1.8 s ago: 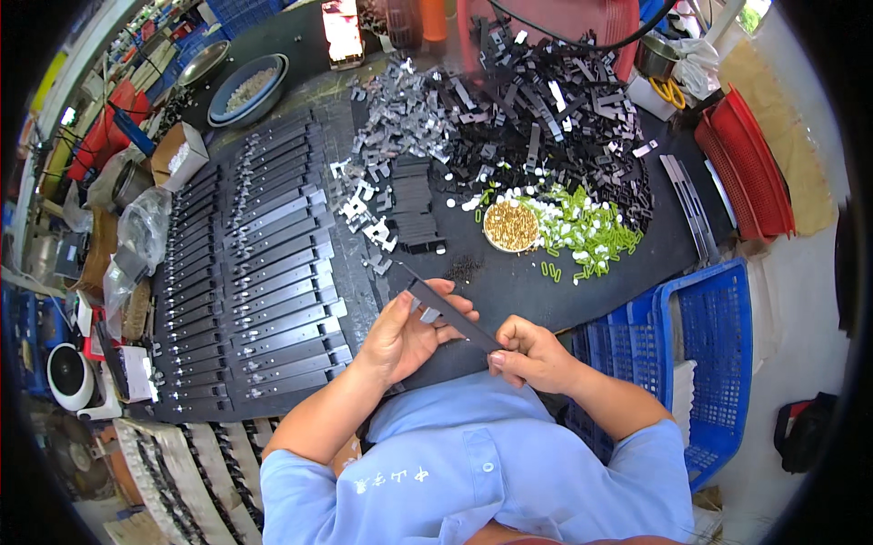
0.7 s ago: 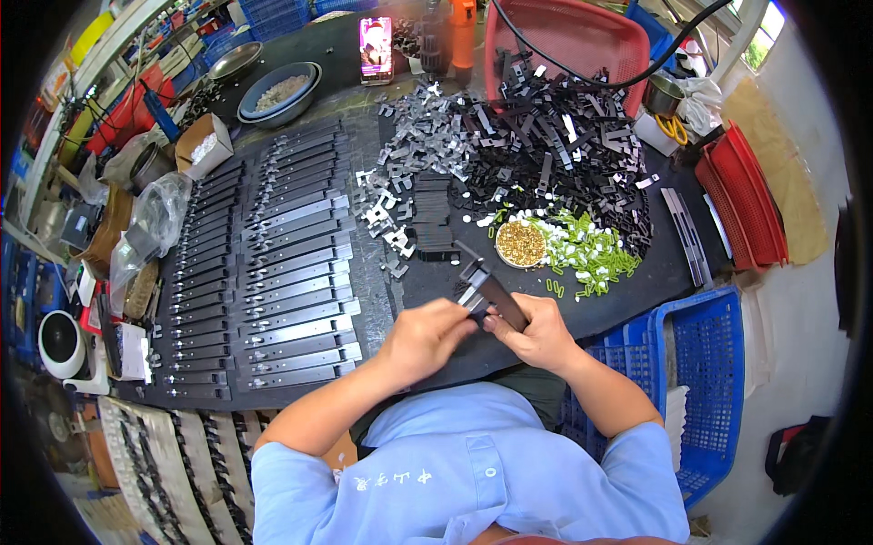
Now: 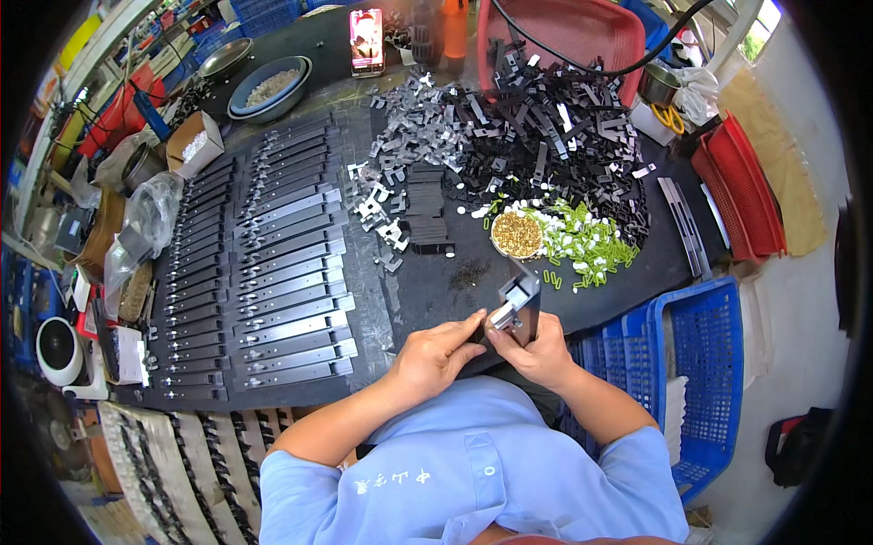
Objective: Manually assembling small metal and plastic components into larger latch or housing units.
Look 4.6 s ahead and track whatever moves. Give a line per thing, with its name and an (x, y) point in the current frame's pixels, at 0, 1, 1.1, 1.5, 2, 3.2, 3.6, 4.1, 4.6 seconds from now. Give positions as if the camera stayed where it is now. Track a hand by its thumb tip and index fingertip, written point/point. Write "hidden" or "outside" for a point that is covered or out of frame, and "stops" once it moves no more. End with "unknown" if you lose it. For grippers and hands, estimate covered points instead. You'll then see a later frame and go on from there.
long dark metal latch assembly: (521, 302) (551, 293) (560, 293) (572, 290) (538, 320) (490, 327) (500, 336) (500, 330) (486, 347)
left hand: (479, 354)/(483, 310) (480, 351)/(487, 312) (479, 351)/(485, 312) (484, 348)/(489, 311) (483, 356)/(491, 322) (434, 389)/(441, 346) (432, 360)/(439, 343) (442, 354)/(449, 340) (443, 359)/(457, 341)
right hand: (490, 333)/(491, 326) (493, 340)/(492, 330) (495, 343)/(492, 332) (499, 341)/(494, 334) (498, 344)/(499, 336) (508, 373)/(497, 349) (522, 357)/(512, 321) (521, 353)/(511, 318) (548, 351)/(548, 342)

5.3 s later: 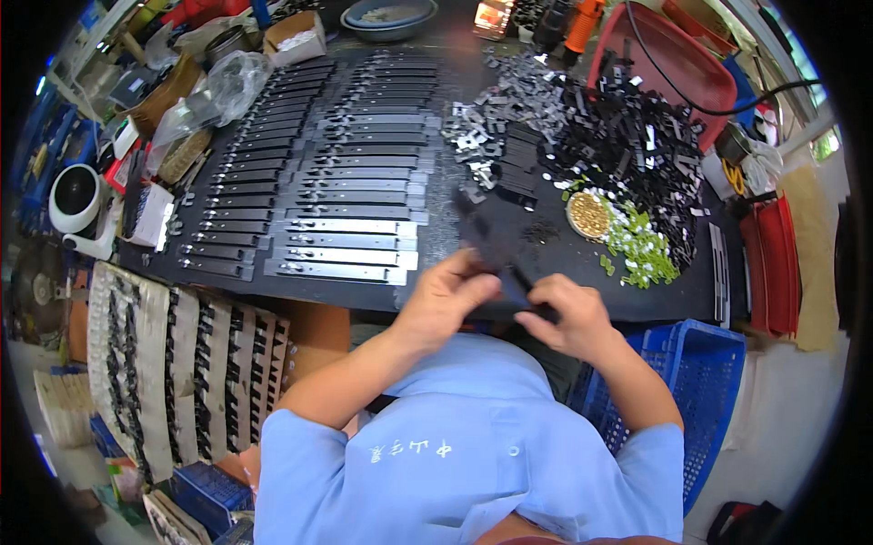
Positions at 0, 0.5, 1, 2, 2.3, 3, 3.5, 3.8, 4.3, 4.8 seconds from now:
long dark metal latch assembly: (496, 259) (467, 251) (496, 231) (423, 47) stops
small silver metal bracket: (472, 193) (472, 193) (472, 193) (472, 193) (478, 216) (493, 276) (510, 296) (522, 303) (511, 309) (506, 297)
small black latch lever: hidden hidden hidden hidden hidden hidden (564, 292) (548, 310) (518, 317) (510, 304)
left hand: (494, 287)/(501, 258) (465, 274)/(476, 257) (459, 240)/(489, 218) (412, 63)/(418, 50) (461, 209)/(478, 203) (492, 278)/(501, 264) (496, 305)/(504, 289) (508, 318)/(518, 295) (502, 325)/(521, 290) (494, 308)/(504, 294)
right hand: (521, 319)/(533, 301) (506, 317)/(514, 295) (544, 243)/(522, 257) (551, 244)/(552, 237) (566, 186)/(567, 182) (564, 179)/(567, 180) (570, 302)/(572, 291) (546, 317)/(549, 302) (525, 324)/(525, 303) (569, 304)/(573, 286)

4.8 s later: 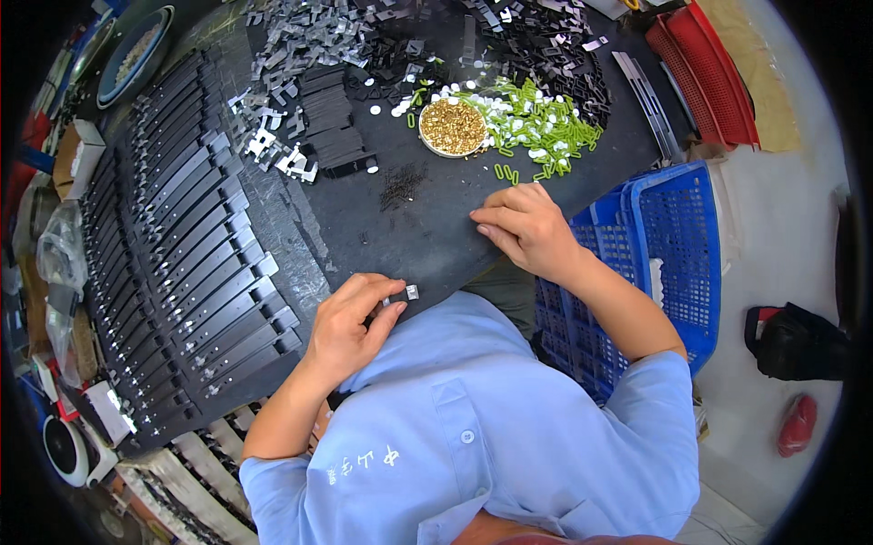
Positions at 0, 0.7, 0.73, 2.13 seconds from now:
left hand: (398, 306)/(399, 287) (420, 270)/(417, 260) (422, 272)/(417, 261) (418, 292)/(409, 283)
right hand: (481, 242)/(474, 223) (436, 269)/(438, 258) (437, 270)/(439, 259) (432, 278)/(433, 272)

